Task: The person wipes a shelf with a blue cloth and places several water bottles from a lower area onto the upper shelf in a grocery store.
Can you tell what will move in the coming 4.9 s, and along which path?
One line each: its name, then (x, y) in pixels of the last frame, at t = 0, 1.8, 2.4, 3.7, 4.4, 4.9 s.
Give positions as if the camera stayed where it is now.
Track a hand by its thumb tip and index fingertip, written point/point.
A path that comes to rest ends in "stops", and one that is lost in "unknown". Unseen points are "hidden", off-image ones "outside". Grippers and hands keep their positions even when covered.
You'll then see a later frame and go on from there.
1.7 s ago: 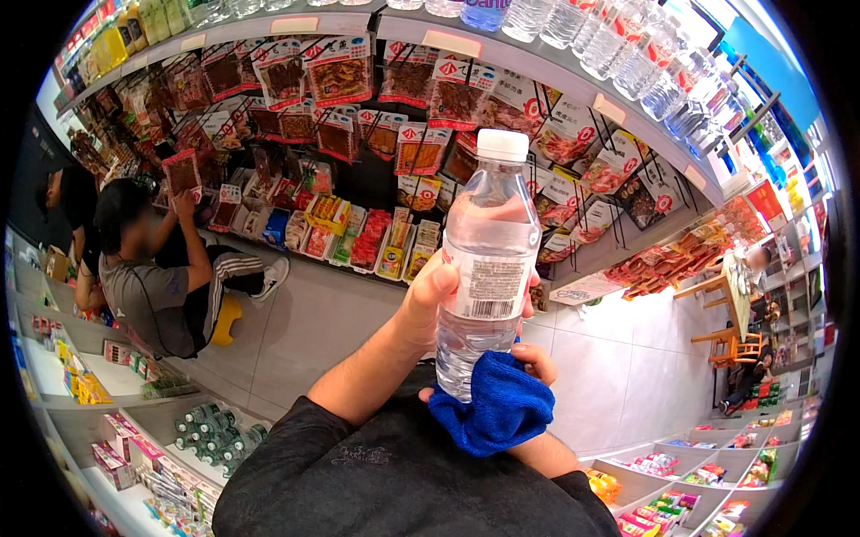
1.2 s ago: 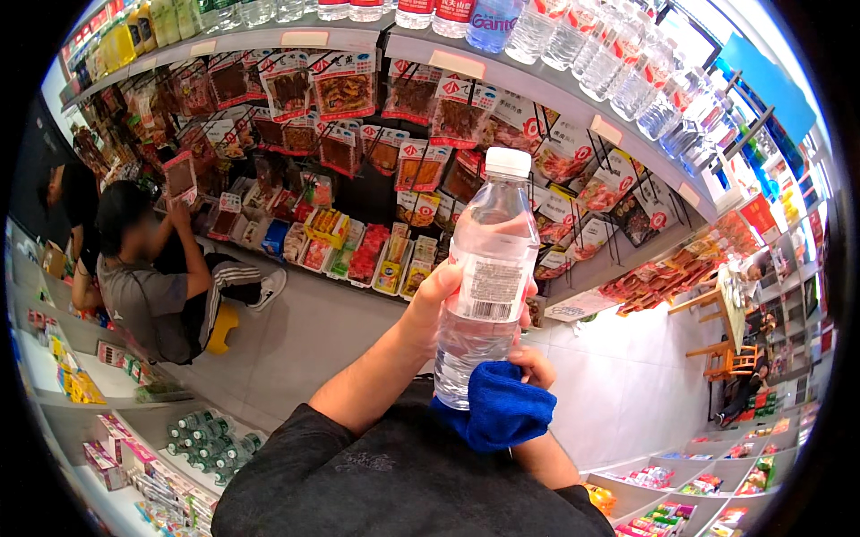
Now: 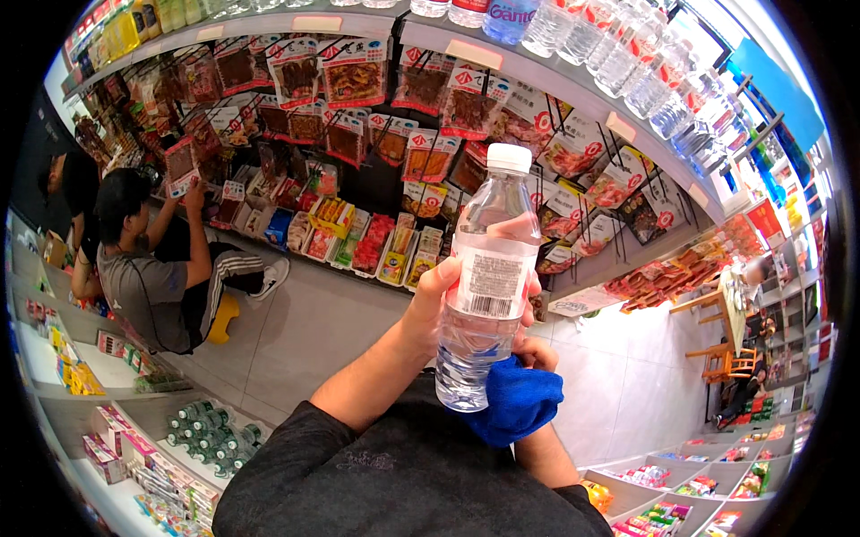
clear water bottle with white cap and red-white label: (488, 282) (626, 281) (624, 297) (579, 328) (578, 311) (588, 320)
blue cloth: (515, 400) (621, 318) (594, 336) (640, 302) (585, 330) (558, 346)
left hand: (443, 250)/(525, 222) (649, 295)/(602, 239) (640, 310)/(603, 262) (584, 335)/(567, 330) (591, 331)/(569, 301) (605, 306)/(582, 285)
right hand: (487, 363)/(515, 346) (597, 336)/(605, 292) (589, 316)/(581, 312) (653, 285)/(621, 282) (588, 320)/(557, 324) (568, 316)/(536, 318)

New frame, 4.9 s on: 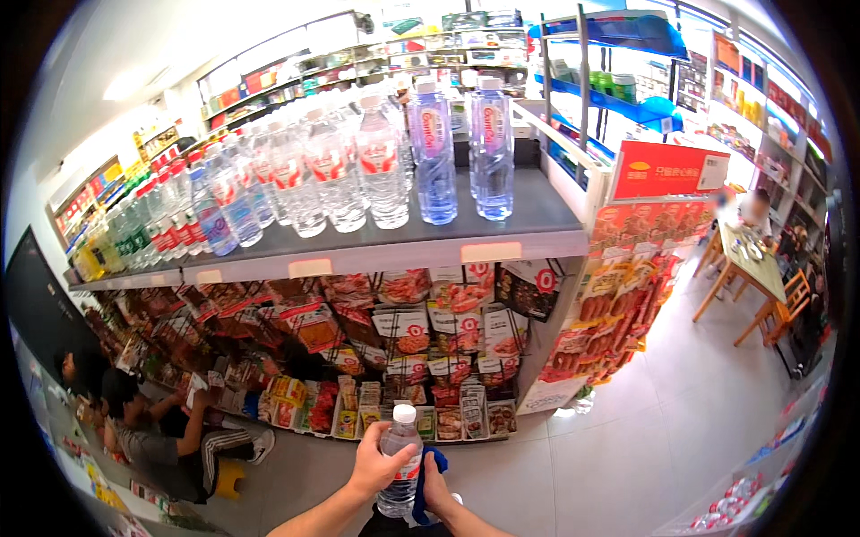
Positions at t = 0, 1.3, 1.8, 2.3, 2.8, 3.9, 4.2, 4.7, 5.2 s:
clear water bottle with white cap and red-white label: (399, 460) (347, 388) (344, 405) (345, 411) (369, 395) (494, 363) (464, 440) (394, 393) (267, 294)
blue cloth: (429, 481) (368, 394) (374, 369) (571, 305) (595, 227) (558, 211) stops
left hand: (413, 443)/(394, 425) (359, 397)/(344, 365) (353, 393)/(348, 375) (351, 396)/(345, 384) (376, 382)/(371, 363) (506, 367)/(494, 328) (477, 445)/(460, 398) (410, 431)/(394, 390) (296, 347)/(278, 295)
right hand: (427, 450)/(399, 457) (360, 382)/(361, 381) (389, 337)/(382, 344) (558, 276)/(583, 285) (614, 187)/(600, 186) (502, 352)/(505, 325) (468, 412)/(467, 397) (386, 368)/(392, 348) (251, 261)/(252, 230)

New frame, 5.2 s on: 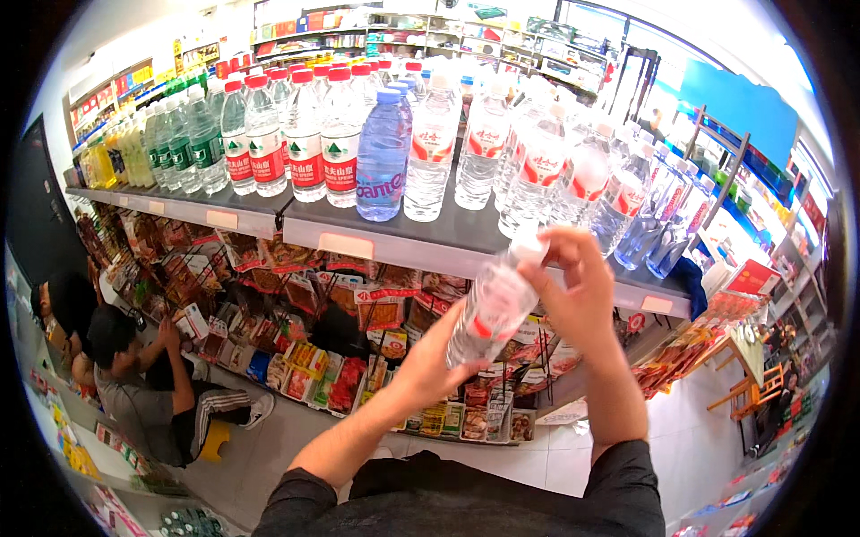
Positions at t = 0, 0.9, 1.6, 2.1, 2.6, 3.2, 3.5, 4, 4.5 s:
clear water bottle with white cap and red-white label: (494, 306) (490, 161) (490, 154) (490, 151) (489, 150) (491, 151) (485, 156) stops
left hand: (485, 365)/(470, 300) (490, 211)/(456, 168) (494, 211)/(456, 167) (494, 211)/(457, 167) (494, 212)/(458, 170) (494, 212)/(455, 171) (492, 212)/(454, 175) stops
right hand: (518, 270)/(539, 233) (504, 97)/(511, 85) (485, 131)/(505, 83) (499, 81)/(512, 60) (486, 83)/(495, 79) (532, 84)/(528, 72) (557, 91)/(548, 82) (548, 77)/(534, 68) (490, 68)/(483, 62)

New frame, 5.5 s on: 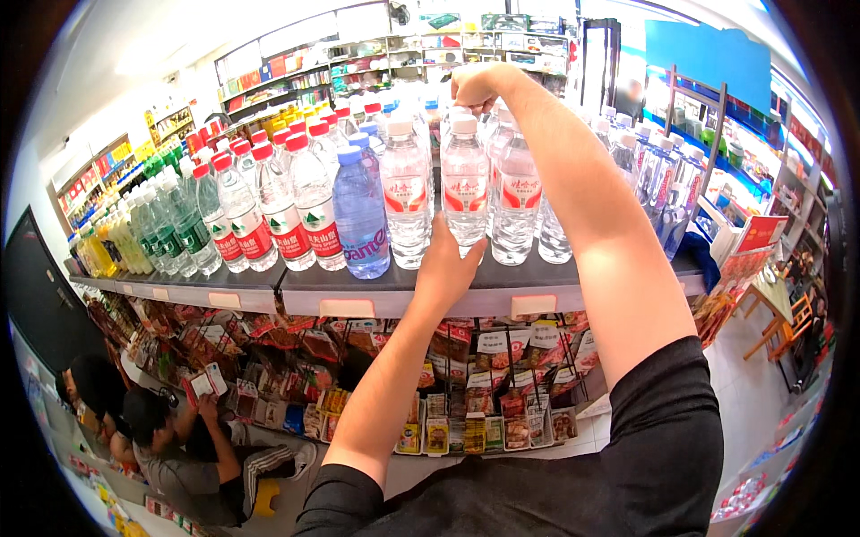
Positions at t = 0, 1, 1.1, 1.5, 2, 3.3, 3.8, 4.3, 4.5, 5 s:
left hand: (482, 242)/(443, 215) (482, 243)/(443, 215) (483, 242)/(444, 214) (481, 243)/(443, 217) (482, 241)/(439, 214) (481, 245)/(436, 213) (449, 309)/(432, 283) (392, 487)/(389, 494) (394, 490)/(394, 497) (396, 366)/(397, 358)
right hand: (455, 106)/(461, 108) (446, 103)/(461, 103) (441, 97)/(458, 97) (455, 122)/(470, 122) (440, 115)/(465, 113) (554, 282)/(556, 280) (543, 489)/(546, 491) (510, 441)/(509, 448) (507, 469)/(509, 470) (510, 384)/(507, 382)

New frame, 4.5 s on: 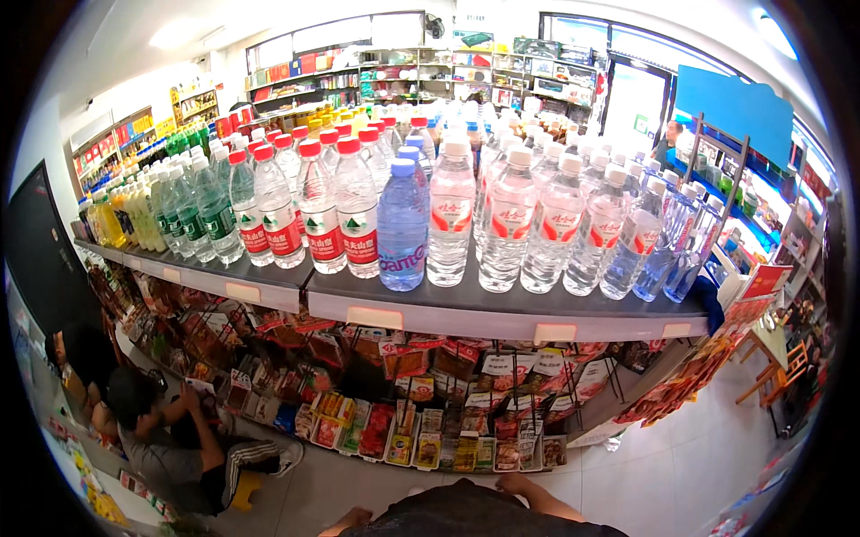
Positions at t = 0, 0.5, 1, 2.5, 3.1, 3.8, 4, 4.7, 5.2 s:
clear water bottle with white cap and red-white label: (450, 213) (450, 213) (455, 209) (423, 400) (454, 522) (468, 535) (444, 534) (401, 528) (410, 519)
left hand: (381, 499)/(380, 506) (409, 378)/(410, 371) (457, 296)/(451, 265) (441, 400)/(432, 377) outside/(450, 508) outside/(466, 524) outside/(444, 523) (393, 533)/(400, 512) (404, 522)/(407, 506)
right hand: (497, 489)/(498, 490) (518, 406)/(515, 404) (459, 148)/(458, 128) (456, 484)/(458, 459) outside/(471, 517) outside/(474, 522) outside/(452, 520) (393, 532)/(405, 513) (406, 521)/(413, 506)

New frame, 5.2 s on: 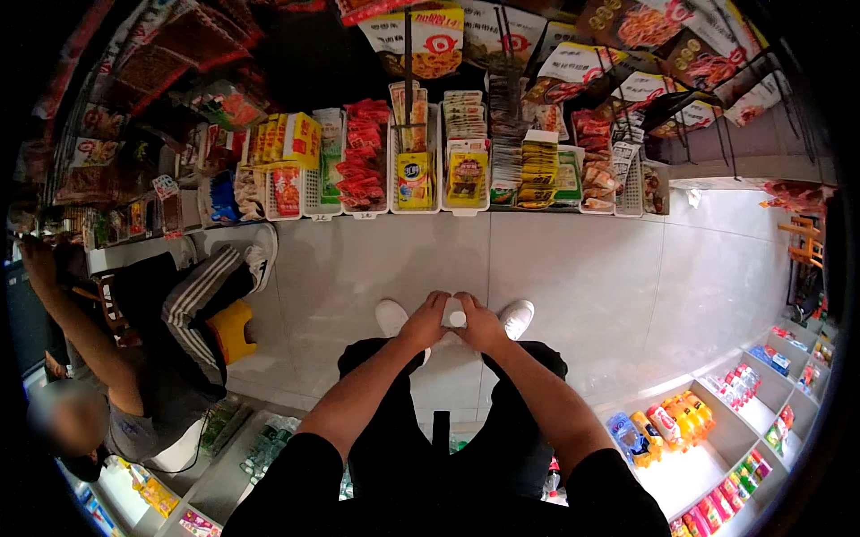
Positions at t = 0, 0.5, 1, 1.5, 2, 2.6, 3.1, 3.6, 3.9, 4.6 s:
clear water bottle with white cap and red-white label: (456, 315) (452, 249) (448, 244) (454, 239) (454, 235) stops
left hand: (448, 328)/(447, 295) (445, 261)/(444, 232) (447, 254)/(440, 230) (455, 248)/(448, 223) (451, 236)/(448, 218) (449, 234)/(445, 220) (453, 234)/(446, 222) (457, 234)/(449, 221) (458, 235)/(447, 223) (442, 279)/(428, 276)
right hand: (451, 329)/(457, 295) (451, 262)/(452, 233) (449, 255)/(446, 228) (455, 246)/(451, 222) (456, 239)/(449, 214) (453, 236)/(449, 210) (452, 235)/(457, 212) (453, 237)/(460, 217) (454, 235)/(460, 216) (464, 283)/(473, 274)

